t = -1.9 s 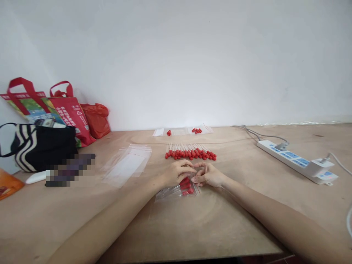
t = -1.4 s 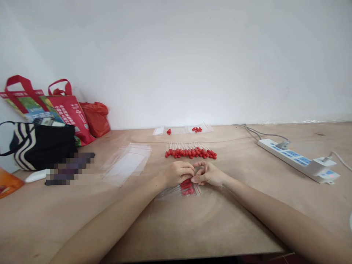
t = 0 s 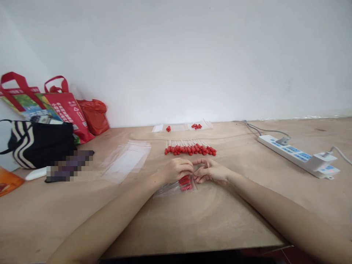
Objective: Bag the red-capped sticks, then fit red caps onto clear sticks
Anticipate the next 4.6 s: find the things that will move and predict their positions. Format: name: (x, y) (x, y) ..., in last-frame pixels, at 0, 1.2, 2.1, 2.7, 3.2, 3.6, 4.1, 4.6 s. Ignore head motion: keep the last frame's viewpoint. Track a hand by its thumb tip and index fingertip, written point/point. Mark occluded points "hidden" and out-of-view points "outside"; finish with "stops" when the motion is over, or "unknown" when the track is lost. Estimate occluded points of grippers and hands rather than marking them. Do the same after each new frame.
clear zip bag: (177, 186) (178, 187) (175, 183) (175, 183) (174, 184) (190, 182) (177, 172) (180, 172)
left hand: (192, 172)/(193, 174) (194, 173)/(194, 178) (187, 169)/(188, 173) (189, 169)/(190, 172) (187, 169)/(184, 175) (183, 160)/(178, 166) (168, 167)/(167, 168) (181, 177)/(178, 173)
right hand: (194, 177)/(192, 165) (196, 179)/(192, 166) (197, 177)/(190, 174) (194, 172)/(195, 176) (195, 174)/(196, 179) (197, 162)/(198, 167) (190, 182)/(188, 167) (189, 176)/(189, 164)

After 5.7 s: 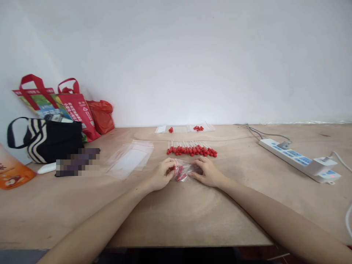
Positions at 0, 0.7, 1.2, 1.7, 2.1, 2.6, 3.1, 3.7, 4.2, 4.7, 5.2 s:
bunch of red-capped sticks: (177, 169) (161, 170) (144, 156) (156, 153) (163, 151) stops
left hand: (174, 171)/(181, 171) (167, 174)/(169, 167) (154, 160)/(151, 162) unknown

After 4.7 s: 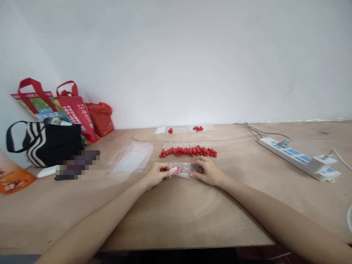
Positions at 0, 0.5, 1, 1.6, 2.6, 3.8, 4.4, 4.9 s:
small bunch of red-capped sticks: (178, 172) (178, 175) (176, 173) (174, 172) (151, 173) (168, 148) (167, 149) (163, 152)
left hand: (177, 173)/(175, 175) (178, 176)/(177, 178) (175, 174)/(173, 177) (177, 175)/(179, 172) (155, 177)/(158, 176) (173, 151)/(171, 144) (177, 150)/(176, 148) (174, 167)/(175, 163)

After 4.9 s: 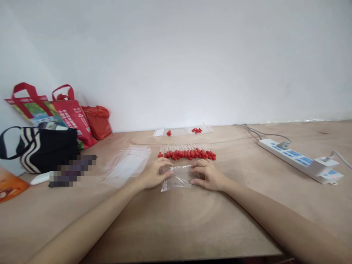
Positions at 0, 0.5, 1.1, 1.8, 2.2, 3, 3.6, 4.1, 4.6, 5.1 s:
clear zip bag: (177, 177) (172, 190) (125, 166) (121, 172) stops
red-capped stick: hidden hidden hidden (160, 154) (167, 160) (175, 167) (176, 169) (176, 169) (165, 161) (163, 161)
clear thin tube: hidden hidden hidden hidden hidden hidden hidden (182, 169) (190, 160) (184, 162)
left hand: (172, 171)/(173, 167) (172, 186)/(170, 182) (124, 167)/(121, 163) (161, 153)/(158, 158) (164, 164)/(163, 164) (178, 172)/(180, 164) (178, 172)/(180, 172) (176, 172)/(179, 174) (164, 166)/(168, 162) (168, 165)/(165, 164)
right hand: (191, 185)/(188, 174) (190, 199)/(180, 192) (191, 189)/(184, 178) (191, 187)/(186, 178) (193, 173)/(189, 158) (186, 170)/(184, 169) (187, 171)/(187, 173) (189, 172)/(189, 174) (198, 164)/(194, 162) (186, 168)/(186, 168)

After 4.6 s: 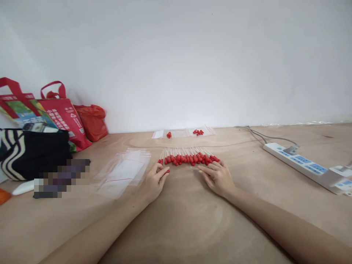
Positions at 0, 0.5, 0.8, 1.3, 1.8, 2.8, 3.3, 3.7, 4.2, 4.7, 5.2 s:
red-capped stick: hidden hidden (153, 160) (155, 156) (181, 179) (182, 184) (160, 166) (160, 165) (159, 169) stops
red-capped stick: hidden hidden (159, 164) (159, 164) (159, 164) (159, 164) (158, 163) (156, 162) (155, 161) (159, 156) (182, 178)
clear thin tube: (196, 170) (189, 173) (193, 178) stops
clear thin tube: hidden hidden hidden hidden hidden (190, 182) (195, 168) (189, 170) (189, 175) stops
left hand: (166, 174)/(170, 169) (170, 172)/(166, 170) (158, 161)/(156, 162) (155, 159)/(154, 163) (178, 182)/(178, 182) (178, 181)/(182, 182) (159, 168)/(162, 162) (164, 167)/(162, 167) (159, 161)/(160, 161) (155, 160)/(152, 154) (177, 179)/(182, 176)
right hand: (203, 171)/(199, 169) (190, 175)/(190, 175) (184, 184)/(188, 176) (199, 169)/(198, 167) (191, 183)/(188, 175) (195, 180)/(194, 182) (202, 171)/(196, 166) (194, 171)/(191, 171) (182, 181)/(187, 175) (194, 171)/(195, 162) (191, 177)/(187, 174)

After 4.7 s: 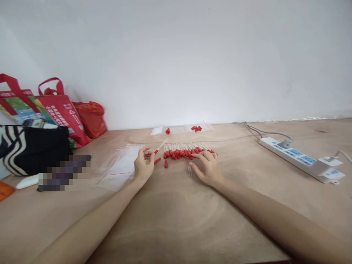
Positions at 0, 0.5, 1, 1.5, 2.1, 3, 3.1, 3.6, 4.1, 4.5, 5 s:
red-capped stick: (157, 150) (179, 170) (181, 172) (180, 173) (150, 155) (153, 159) stops
red-capped stick: hidden hidden hidden hidden (165, 155) (165, 155) (165, 155) (166, 154) (173, 164) (182, 171) (183, 175)
clear thin tube: hidden hidden hidden (187, 174) (186, 163) (183, 169) stops
left hand: (154, 155)/(151, 149) (176, 171)/(180, 168) (178, 172)/(178, 172) (173, 171)/(177, 174) (152, 156)/(150, 151) (160, 160)/(159, 160) (161, 160)/(160, 159) (169, 155)/(170, 154) (167, 168)/(171, 166) (177, 175)/(183, 171) (181, 175)/(182, 176)
right hand: (192, 164)/(192, 156) (189, 170)/(185, 167) (190, 172)/(189, 173) (192, 172)/(191, 174) (191, 165)/(188, 165) (182, 173)/(184, 166) (187, 170)/(189, 165) (194, 167)/(194, 166) (194, 169)/(191, 155) (191, 173)/(188, 171) (192, 174)/(190, 175)

